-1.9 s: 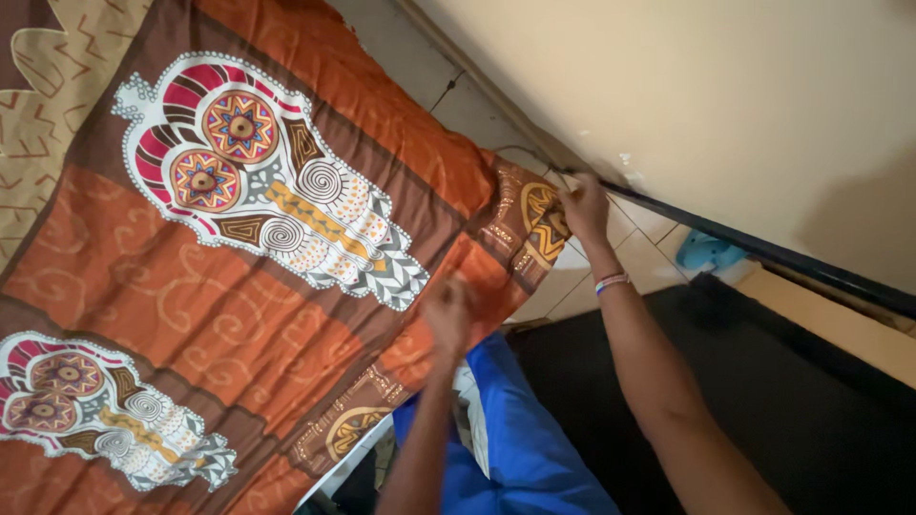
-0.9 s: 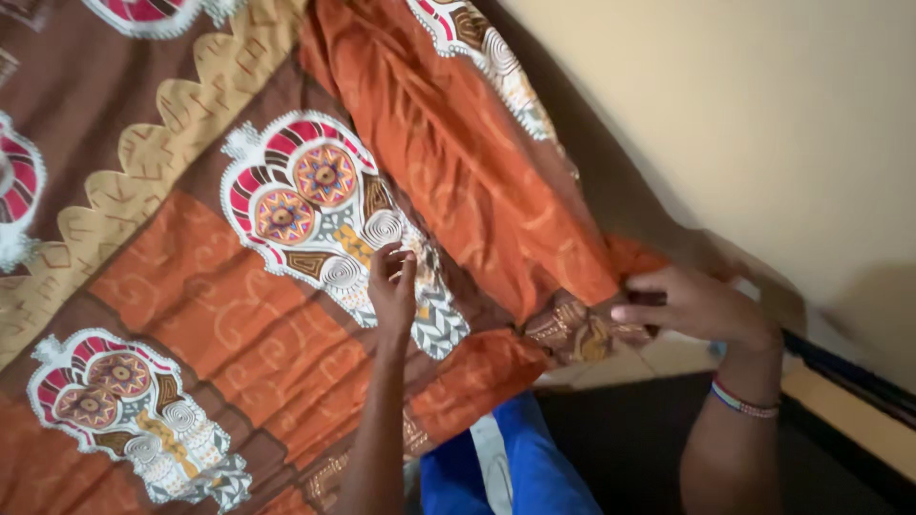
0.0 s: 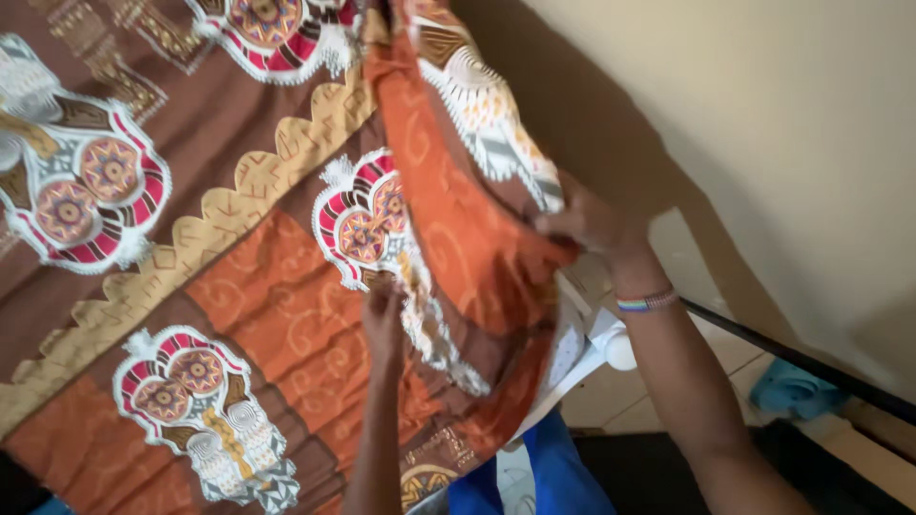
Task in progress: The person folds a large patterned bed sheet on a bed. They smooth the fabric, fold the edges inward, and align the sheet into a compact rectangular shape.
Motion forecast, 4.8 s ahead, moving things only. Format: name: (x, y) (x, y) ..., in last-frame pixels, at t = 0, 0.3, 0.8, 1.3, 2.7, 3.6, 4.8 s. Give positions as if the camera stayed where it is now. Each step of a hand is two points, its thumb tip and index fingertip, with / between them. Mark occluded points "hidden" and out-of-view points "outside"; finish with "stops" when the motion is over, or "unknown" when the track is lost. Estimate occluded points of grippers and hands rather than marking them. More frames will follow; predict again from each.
orange and brown patterned bed sheet: (265, 243) (295, 234) (374, 251) (381, 296) (360, 326) (353, 349) (349, 360)
left hand: (402, 286)/(394, 280) (439, 152)/(470, 112) (440, 107)/(449, 84) unknown
right hand: (550, 222)/(532, 166) (571, 294)/(563, 239) (621, 297)/(617, 234) (641, 302)/(649, 287) (564, 334)/(568, 334) (515, 381)/(528, 337) (530, 410)/(564, 391)

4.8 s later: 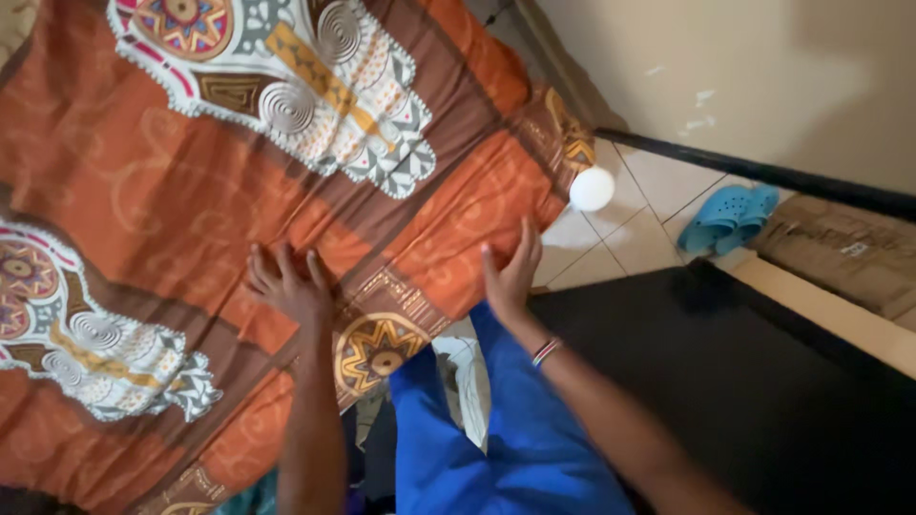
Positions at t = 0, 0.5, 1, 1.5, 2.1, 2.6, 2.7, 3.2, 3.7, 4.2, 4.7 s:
orange and brown patterned bed sheet: (236, 207) (207, 270) (215, 288) (246, 303) (249, 291) (227, 319) (236, 325) (242, 350) (211, 367) (195, 369) (181, 388)
left hand: (310, 253)/(284, 245) (307, 275)/(298, 272) (374, 364)/(344, 335) (384, 354)/(353, 323) (428, 317)/(419, 283) (280, 390)/(242, 378) (249, 412)/(209, 406) (184, 512)/outside (222, 490)/(245, 469) outside/(176, 506) outside
right hand: (484, 242)/(523, 215) (463, 300)/(476, 313) (421, 297)/(421, 282) (386, 311)/(361, 283) (452, 267)/(441, 230) (452, 253)/(457, 215) (424, 286)/(430, 249) (307, 460)/(278, 452) (274, 478)/(261, 473) (289, 461)/(277, 453) (284, 460)/(285, 455)

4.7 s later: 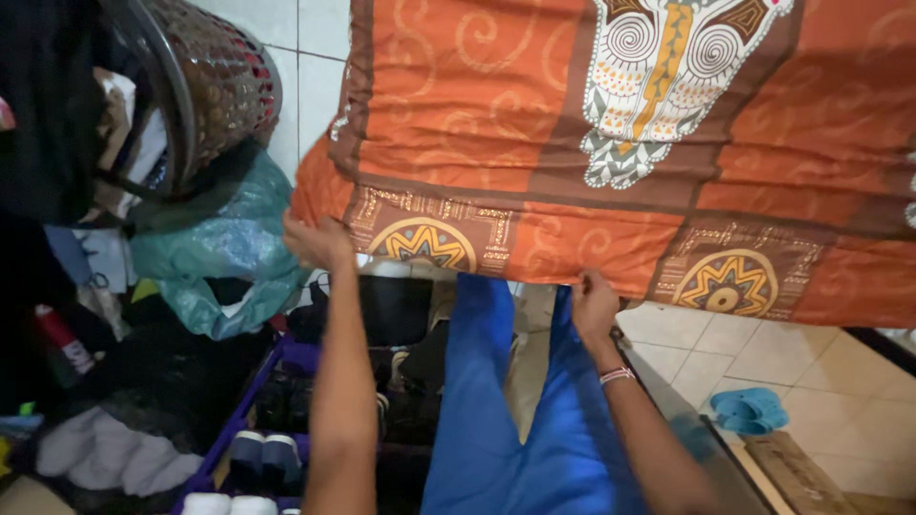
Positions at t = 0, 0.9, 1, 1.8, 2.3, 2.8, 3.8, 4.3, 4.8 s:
orange and brown patterned bed sheet: (630, 150) (647, 157) (647, 156) (643, 150) (641, 138) (626, 155) (616, 153) (620, 142) (602, 158)
left hand: (321, 220)/(294, 215) (425, 260)/(414, 267) (441, 259)/(438, 266) (446, 234)/(448, 231) (461, 230)/(462, 220) (427, 241)/(435, 235) (404, 254)/(406, 245) (402, 254)/(394, 252) (405, 229)/(402, 222)
right hand: (575, 282)/(580, 280) (561, 273)/(529, 275) (566, 265)/(528, 271) (567, 230)/(521, 220) (568, 223)/(534, 214) (544, 238)/(531, 232) (499, 236)/(482, 228) (491, 208)/(455, 206) (478, 213)/(460, 205)

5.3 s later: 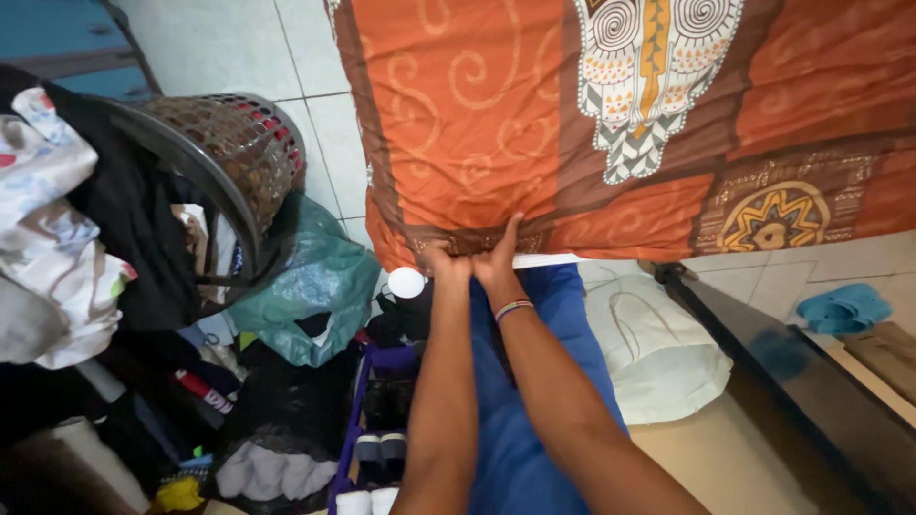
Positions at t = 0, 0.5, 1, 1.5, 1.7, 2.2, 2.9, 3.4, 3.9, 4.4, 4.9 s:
orange and brown patterned bed sheet: (623, 126) (612, 129) (629, 115) (621, 121) (625, 115) (633, 114) (672, 109) (669, 103) (645, 120) (653, 101) (642, 115)
left hand: (441, 242)/(440, 227) (443, 253)/(437, 241) (447, 249)/(438, 234) (453, 248)/(442, 231) (452, 253)/(440, 233) (449, 243)/(441, 239) (563, 232)/(562, 221) (564, 229)/(563, 218) (533, 232)/(542, 227) (549, 243)/(541, 224) (545, 229)/(535, 217)
right hand: (519, 221)/(485, 217) (520, 216)/(492, 208) (532, 222)/(507, 211) (530, 207)/(498, 204) (526, 214)/(498, 212) (628, 245)/(585, 257) (638, 225)/(596, 243) (647, 201)/(592, 203) (647, 218)/(606, 234) (662, 212)/(624, 207) (638, 216)/(630, 221)

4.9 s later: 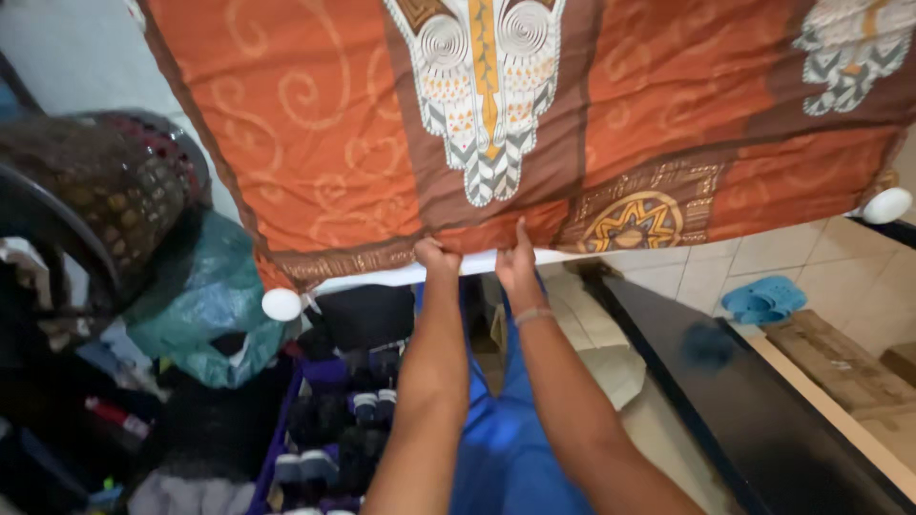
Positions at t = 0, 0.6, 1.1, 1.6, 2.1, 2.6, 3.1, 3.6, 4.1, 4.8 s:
orange and brown patterned bed sheet: (522, 122) (518, 114) (528, 109) (535, 106) (534, 110) (555, 101) (575, 124) (569, 125) (585, 127) (586, 123)
left hand: (440, 237)/(431, 225) (435, 249)/(432, 243) (496, 241)/(507, 250) (569, 240)/(571, 236) (583, 223)/(588, 213) (614, 233)/(612, 217) (628, 213)/(657, 174) (624, 197)/(644, 170) (608, 222)/(646, 187) (645, 226)/(654, 176)
right hand: (523, 222)/(518, 228) (578, 206)/(552, 205) (585, 210)/(564, 216) (662, 226)/(630, 236) (659, 201)/(632, 198) (658, 234)/(657, 227) (665, 219)/(656, 191) (650, 199)/(641, 190) (727, 221)/(721, 180) (704, 201)/(699, 183)

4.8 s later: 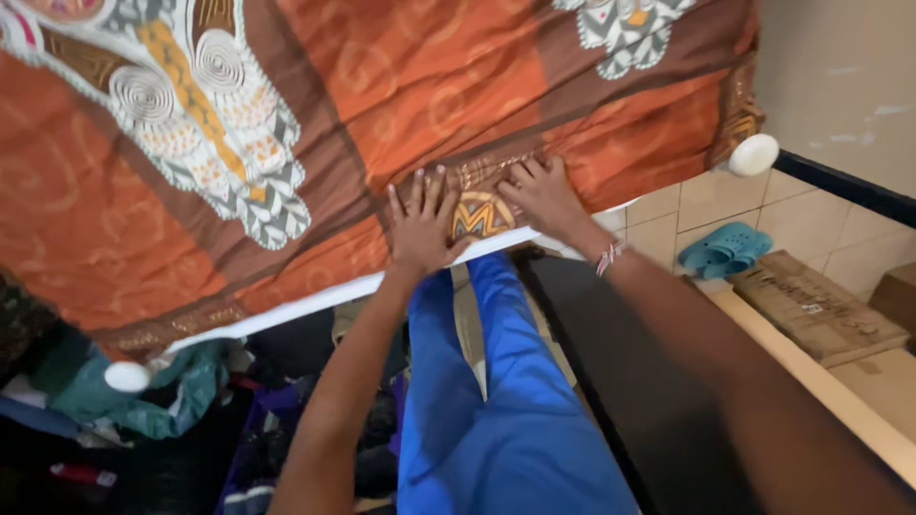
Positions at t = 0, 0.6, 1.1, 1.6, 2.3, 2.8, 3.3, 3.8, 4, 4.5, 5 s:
orange and brown patterned bed sheet: (358, 143) (382, 77) (365, 49) (372, 58) (405, 63) (402, 75) (388, 59) (370, 55) (366, 34) (344, 46) (342, 43)
left hand: (465, 237)/(456, 183) (555, 173)/(579, 90) (577, 179)/(588, 110) (584, 221)/(590, 182) (592, 231)/(608, 199) (574, 217)/(592, 194) (562, 204)/(584, 177) (560, 195)/(581, 173) (535, 206)/(562, 181) (510, 218)/(539, 191) (507, 215)/(540, 190)
right hand: (521, 199)/(507, 182) (599, 164)/(585, 170) (592, 159)/(567, 157) (610, 171)/(600, 189) (640, 184)/(647, 183) (578, 213)/(580, 216) (569, 182)/(548, 172) (560, 191)/(550, 185) (546, 177)/(538, 177) (537, 165)/(517, 160) (546, 158)/(535, 155)

